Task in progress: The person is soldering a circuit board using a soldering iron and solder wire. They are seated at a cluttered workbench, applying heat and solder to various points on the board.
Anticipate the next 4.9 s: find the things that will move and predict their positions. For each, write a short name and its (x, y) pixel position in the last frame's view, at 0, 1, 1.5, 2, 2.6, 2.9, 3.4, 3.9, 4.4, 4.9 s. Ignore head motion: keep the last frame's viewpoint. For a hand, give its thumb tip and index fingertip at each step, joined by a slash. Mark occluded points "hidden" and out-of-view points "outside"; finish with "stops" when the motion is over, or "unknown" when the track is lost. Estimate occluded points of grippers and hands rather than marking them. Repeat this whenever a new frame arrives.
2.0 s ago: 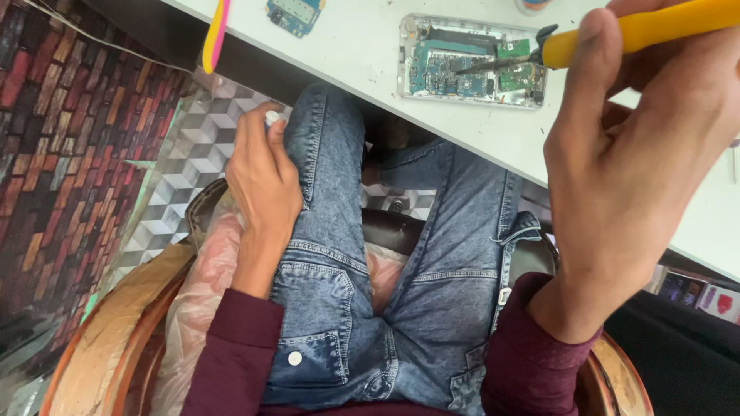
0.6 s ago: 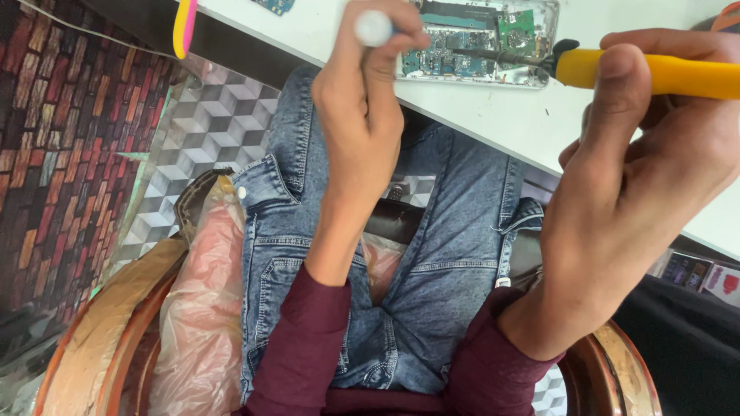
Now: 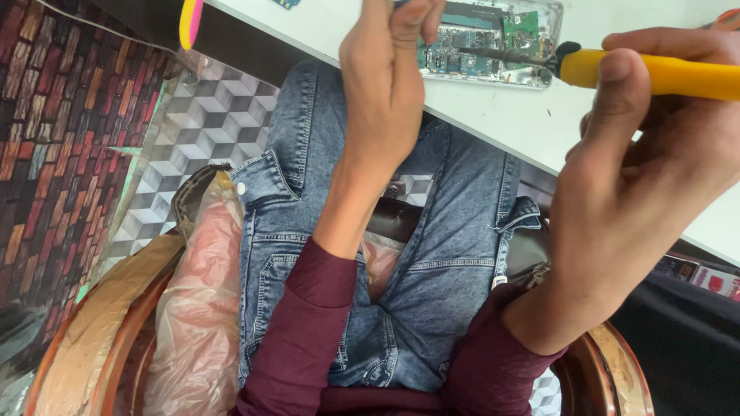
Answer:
yellow soldering iron: (630, 72) (641, 77) (638, 74) (640, 74) (644, 70) (646, 71) (647, 69) (649, 77) (663, 72) (668, 109)
small blue screwdriver with white cap: (401, 5) hidden hidden hidden hidden hidden hidden hidden outside outside
left hand: (410, 4)/(425, 18) outside/(419, 13) outside/(427, 22) outside/(429, 23) outside/(413, 17) outside/(411, 16) outside/(403, 6) outside outside outside
right hand: (619, 93)/(615, 74) (624, 85)/(615, 78) (623, 100)/(621, 81) (626, 89)/(611, 73) (626, 89)/(619, 74) (626, 81)/(618, 79) (623, 75)/(624, 67) (623, 72)/(613, 71) (636, 62)/(639, 48) (644, 105)/(646, 82)

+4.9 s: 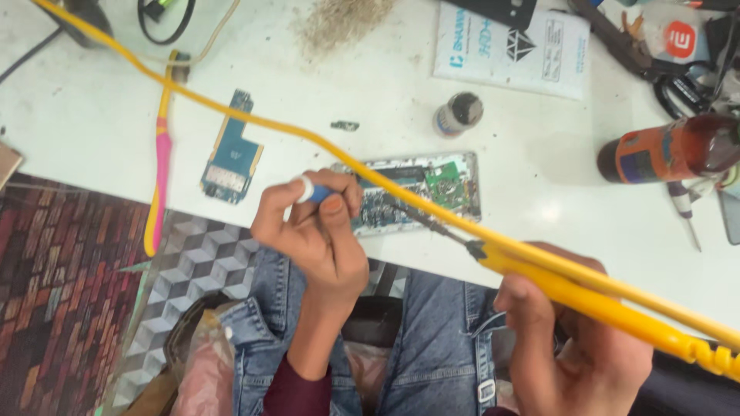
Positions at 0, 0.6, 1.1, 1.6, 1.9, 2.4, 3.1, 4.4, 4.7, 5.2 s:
yellow soldering iron: (543, 281) (556, 284) (531, 282) (539, 285) (544, 303) (557, 302) (556, 285) (631, 301) (615, 249) (585, 234)
small blue screwdriver with white cap: (320, 194) (318, 189) (341, 200) (333, 195) (333, 185) (335, 175) (332, 178) stops
left hand: (339, 197)/(304, 190) (336, 193)/(306, 182) (354, 200)/(328, 194) (346, 199)/(319, 183) (346, 191)/(315, 168) (353, 181)/(322, 159) (352, 181)/(323, 158) (350, 180)/(316, 153) (349, 178)/(313, 151) (347, 181)/(314, 158)
right hand: (525, 276)/(523, 256) (530, 276)/(519, 257) (511, 277)/(509, 255) (519, 287)/(518, 255) (520, 306)/(527, 272) (533, 307)/(540, 271) (534, 291)/(534, 251) (601, 291)/(609, 246) (588, 235)/(600, 195) (563, 225)/(574, 185)

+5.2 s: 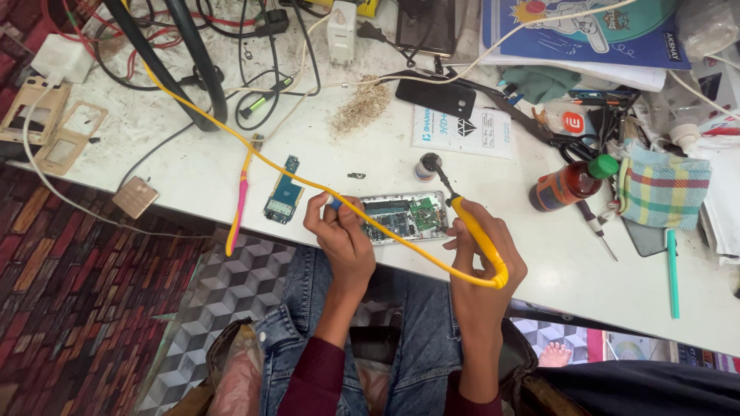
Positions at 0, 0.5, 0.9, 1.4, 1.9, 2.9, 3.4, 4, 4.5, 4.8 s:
yellow soldering iron: (472, 225) (481, 235) (484, 246) (467, 253) (474, 250) (470, 250) (467, 249) (469, 243) (473, 249) (474, 248)
right hand: (460, 221)/(463, 200) (472, 233)/(478, 209) (473, 240)/(480, 217) (456, 249)/(455, 236) (462, 246)/(462, 235) (457, 241)/(456, 231) (454, 242)/(453, 233) (460, 237)/(458, 231) (464, 241)/(463, 233) (466, 240)/(462, 234)

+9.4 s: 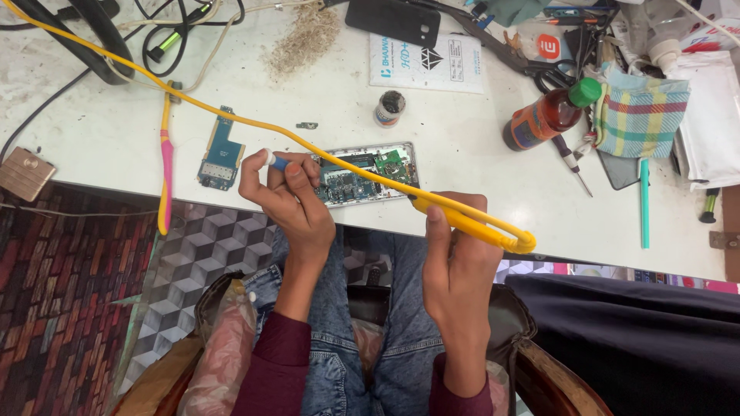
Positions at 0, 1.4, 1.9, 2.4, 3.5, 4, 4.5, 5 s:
yellow soldering iron: (451, 216) (446, 208) (447, 208) (470, 174) (432, 198) (435, 196) (428, 195) (427, 196)
small blue screwdriver with white cap: (281, 164) (289, 166) (293, 166) (290, 167) (286, 169) (284, 168) (305, 173) (302, 171)
left hand: (294, 167)/(274, 151) (301, 170)/(282, 157) (304, 169)/(280, 156) (304, 170)/(283, 156) (300, 170)/(276, 158) (298, 167)/(274, 157) (322, 165)/(291, 159) (320, 174)/(286, 158)
right hand: (436, 207)/(430, 201) (436, 201)/(436, 190) (432, 201)/(432, 189) (455, 170)/(459, 152) (419, 187)/(417, 180) (423, 188)/(418, 181) (411, 186)/(412, 187) (412, 186)/(410, 182)

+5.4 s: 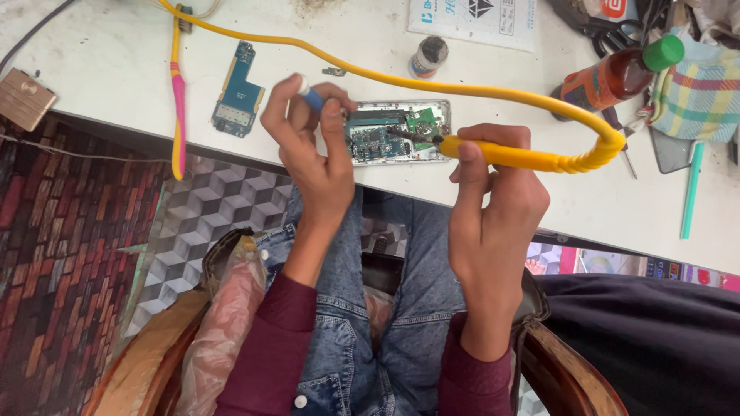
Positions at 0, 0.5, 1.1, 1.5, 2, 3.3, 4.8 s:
yellow soldering iron: (486, 153) (485, 153) (486, 154) (487, 159) (485, 160) (483, 164) (496, 164)
small blue screwdriver with white cap: (314, 101) (300, 103) (298, 110) (287, 98) stops
left hand: (332, 104)/(301, 82) (309, 108)/(322, 117) (258, 90)/(301, 130) (241, 79)/(293, 128) (242, 81)/(291, 122) (238, 82)/(291, 119) (244, 79)/(295, 123)
right hand: (468, 139)/(463, 137) (463, 141)/(460, 142) (466, 145)/(460, 145) (466, 147)/(464, 146) (473, 150)/(466, 153) (467, 157)/(466, 152) (483, 159)/(479, 145)

